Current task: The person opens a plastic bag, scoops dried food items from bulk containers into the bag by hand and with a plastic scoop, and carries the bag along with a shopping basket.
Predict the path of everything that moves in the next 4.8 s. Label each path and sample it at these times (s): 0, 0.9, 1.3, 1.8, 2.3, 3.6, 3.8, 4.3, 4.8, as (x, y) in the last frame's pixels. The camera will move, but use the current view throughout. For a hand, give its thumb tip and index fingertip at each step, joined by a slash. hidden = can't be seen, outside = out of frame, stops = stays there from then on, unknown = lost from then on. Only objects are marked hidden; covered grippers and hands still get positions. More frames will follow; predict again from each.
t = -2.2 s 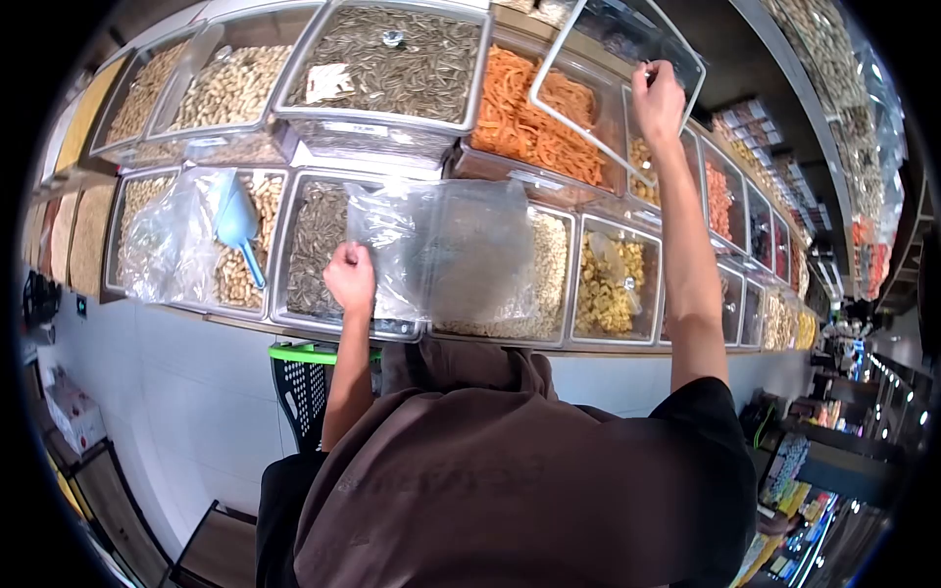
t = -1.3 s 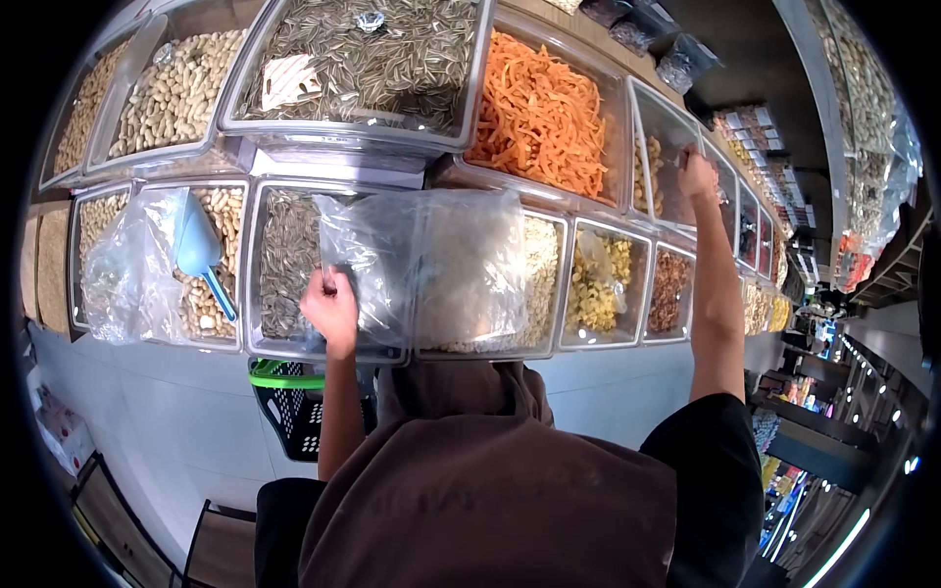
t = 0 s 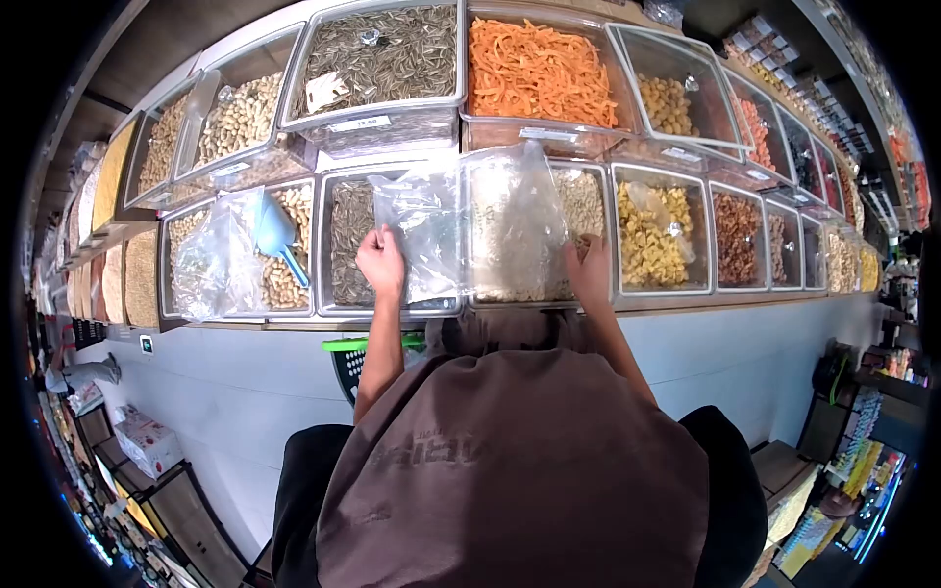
clear plastic bag: (470, 228) (414, 243) (403, 239) (403, 239) (403, 239) (460, 115) (468, 116) (478, 109) (478, 99)
blue plastic scoop: (276, 234) (276, 234) (270, 228) (298, 221) (579, 133) (556, 58) (555, 55) (614, 44) (610, 79)
left hand: (381, 229)/(386, 248) (441, 244)/(425, 234) (293, 251)/(265, 258) (311, 249)/(329, 248) (506, 263)/(486, 254) (501, 73)/(501, 76) (504, 70)/(500, 73) (505, 77)/(500, 73) (516, 74)/(531, 75)
right hand: (571, 245)/(585, 234) (507, 238)/(490, 243) (528, 257)/(520, 265) (526, 263)/(525, 264) (572, 195)/(557, 205) (577, 91)/(587, 96) (574, 87)/(583, 93) (633, 76)/(642, 84) (636, 72)/(650, 94)

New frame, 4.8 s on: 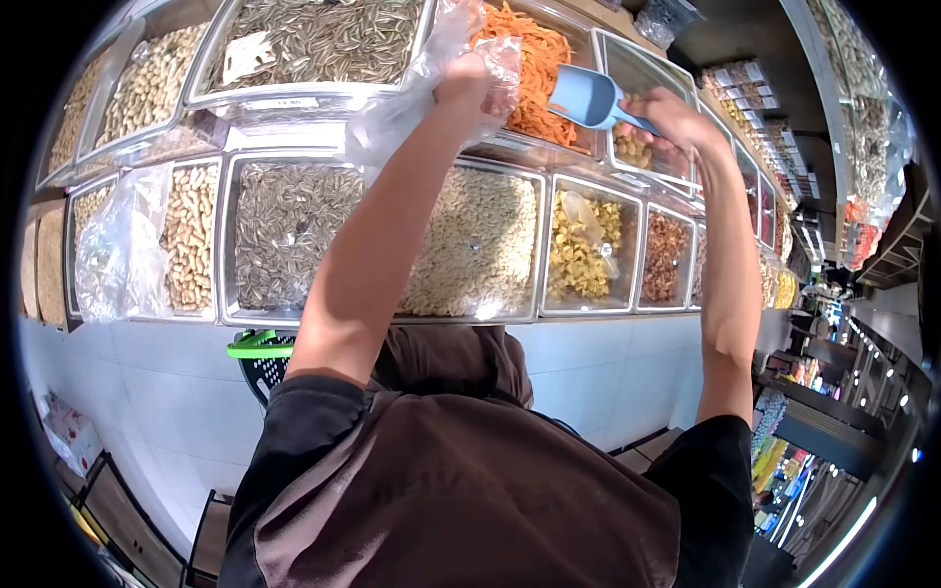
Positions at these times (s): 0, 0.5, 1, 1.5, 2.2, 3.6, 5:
clear plastic bag: (426, 85) (463, 89) (474, 86) (472, 64) (369, 179) (483, 184) (457, 223)
blue plastic scoop: (591, 100) (586, 107) (597, 134) (580, 116) (607, 122) (661, 190) (620, 267)
portion of orange dried strips: hidden hidden hidden hidden (578, 76) (623, 126) (564, 225)
left hand: (481, 67)/(499, 73) (533, 71)/(537, 76) (573, 84)/(564, 79) (552, 53)/(553, 41) (377, 226)/(408, 211) (452, 193)/(472, 197) (430, 213)/(458, 181)
right hand: (626, 104)/(633, 131) (595, 118)/(596, 143) (599, 139)/(583, 161) (584, 125)/(561, 141) (619, 144)/(592, 155) (689, 228)/(658, 248) (675, 275)/(654, 302)

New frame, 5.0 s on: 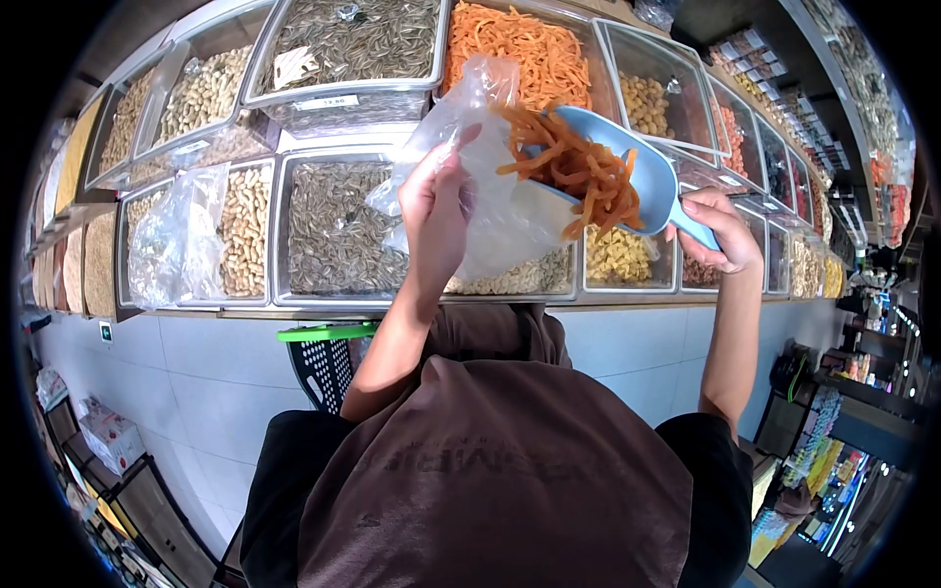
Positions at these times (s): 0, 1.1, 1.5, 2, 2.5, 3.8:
clear plastic bag: (485, 184) (439, 182) (444, 216) (412, 227) (406, 221) (307, 217)
blue plastic scoop: (617, 173) (603, 172) (574, 171) (484, 176) (445, 200) (533, 26)
portion of orange dried strips: (576, 169) (562, 173) (531, 187) (456, 207) (409, 221) (352, 212)
left hand: (451, 152)/(474, 129) (350, 175)/(389, 141) (374, 191)/(415, 162) (379, 206)/(421, 171) (340, 201)/(381, 158) (226, 266)/(222, 229)
right hand: (687, 201)/(674, 234) (683, 187)/(671, 220) (659, 163)/(663, 202) (499, 144)/(553, 165) (475, 181)/(535, 197) (553, 58)/(568, 59)

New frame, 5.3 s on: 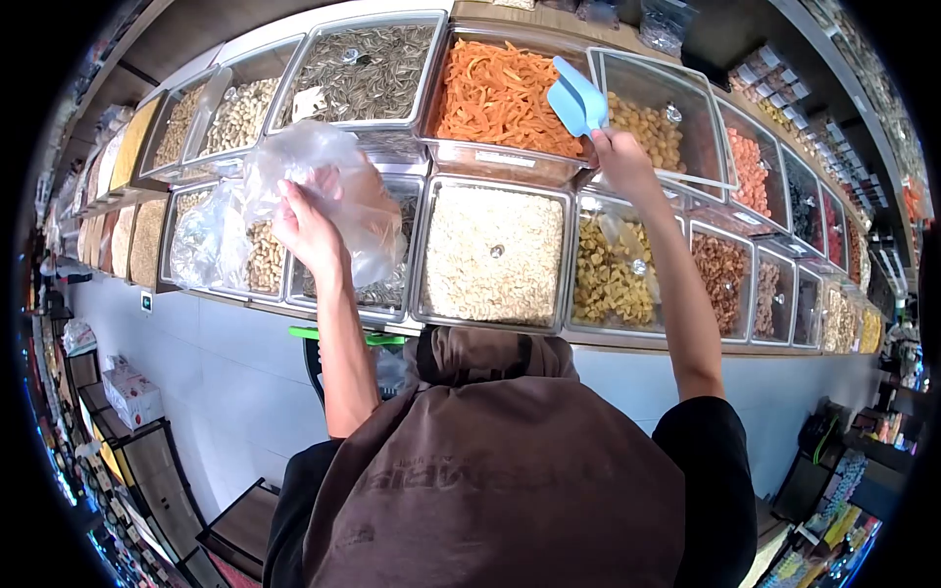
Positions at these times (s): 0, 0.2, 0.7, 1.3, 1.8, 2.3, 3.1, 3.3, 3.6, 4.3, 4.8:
clear plastic bag: (331, 198) (339, 161) (438, 132) (456, 147) (454, 132) (460, 117) (468, 127) (460, 138) (451, 177) (540, 277) (515, 273)
blue plastic scoop: (578, 100) (579, 92) (545, 75) (520, 74) (519, 79) (532, 96) (527, 98) (528, 97) (537, 84) (568, 103) (623, 123)
portion of orange dried strips: (372, 206) (396, 186) (416, 153) (413, 148) (417, 147) (426, 147) (459, 176) (468, 185) (484, 200) (486, 240) (487, 265)
left hand: (285, 183)/(315, 173) (284, 124)/(319, 105) (448, 79)/(452, 93) (468, 86)/(485, 94) (477, 76)/(495, 90) (488, 59)/(486, 69) (487, 70)/(486, 92) (465, 91)/(472, 104) (442, 188)/(453, 176) (545, 278)/(530, 249) (595, 262)/(597, 243)
right hand: (594, 131)/(595, 149) (594, 124)/(595, 136) (551, 114)/(556, 120) (536, 113)/(537, 119) (539, 112)/(537, 121) (544, 111)/(540, 129) (549, 108)/(534, 124) (555, 106)/(536, 119) (564, 94)/(541, 107) (597, 119)/(571, 127) (668, 156)/(636, 163)

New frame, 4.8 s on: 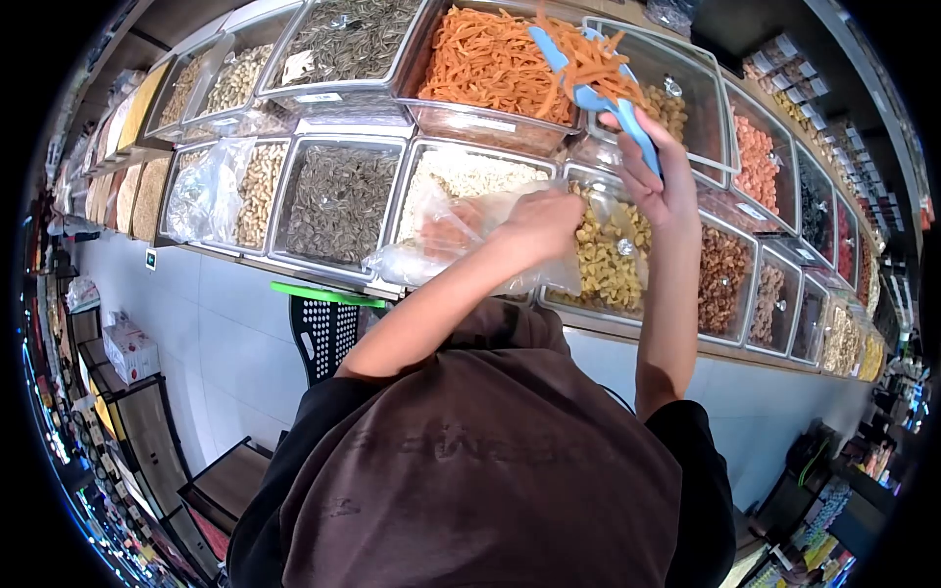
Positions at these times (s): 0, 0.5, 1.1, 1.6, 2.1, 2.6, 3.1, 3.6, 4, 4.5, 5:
clear plastic bag: (478, 235) (484, 231) (482, 253) (420, 223) (342, 211) (341, 223) (367, 230) (422, 194) (405, 191) (351, 120) (428, 112)
blue plastic scoop: (591, 76) (583, 190) (517, 248) (431, 207) (541, 111) (549, 48) (495, 31) (492, 53) (523, 35) (524, 36) (514, 36)
portion of orange dried strips: (448, 225) hidden hidden (421, 248) (399, 225) (397, 220) (405, 207) (389, 234) (428, 218) (424, 170) (478, 143)
left hand: (565, 231)/(571, 211) (460, 234)/(467, 178) (441, 277)/(480, 184) (365, 263)/(366, 164) (266, 232)/(248, 181) (258, 230)/(242, 201) (299, 281)/(267, 272) (462, 223)/(417, 180) (388, 197)/(395, 188) (358, 106)/(377, 90) (439, 62)/(444, 72)
right hand: (643, 114)/(606, 120) (651, 233)/(619, 250) (553, 247)/(546, 277) (476, 241)/(498, 248) (606, 164)/(593, 173) (566, 91)/(577, 97) (514, 69)/(524, 67) (526, 87)/(526, 79) (535, 76)/(542, 88) stops

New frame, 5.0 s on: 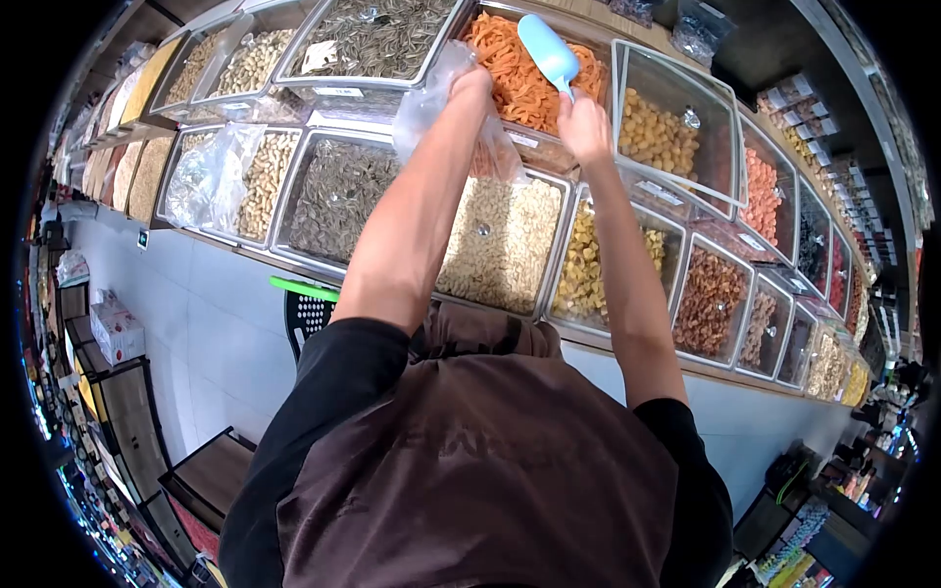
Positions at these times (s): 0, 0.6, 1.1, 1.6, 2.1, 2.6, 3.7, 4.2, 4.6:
clear plastic bag: (448, 118) (444, 127) (438, 115) (451, 124) (447, 118) (455, 106) (473, 234) (478, 227) (469, 233)
blue plastic scoop: (548, 53) (504, 39) (504, 52) (529, 39) (511, 53) (546, 55) (572, 95) (575, 104) (585, 116)
portion of orange dried strips: (496, 154) (493, 161) (490, 156) (497, 162) (484, 155) (490, 148) (445, 196) (438, 193) (436, 197)
left hand: (465, 68)/(468, 78) (465, 66)/(468, 59) (475, 55)/(489, 52) (472, 60)/(477, 68) (483, 51)/(498, 51) (505, 36)/(507, 49) (524, 287)/(537, 232) (426, 223)/(394, 197) (403, 254)/(400, 202)
right hand: (565, 94)/(570, 101) (528, 76)/(531, 72) (533, 88)/(535, 86) (544, 78)/(547, 75) (535, 87)/(536, 88) (565, 86)/(547, 94) (598, 121)/(561, 114) (601, 134)/(563, 126) (611, 146)/(575, 136)

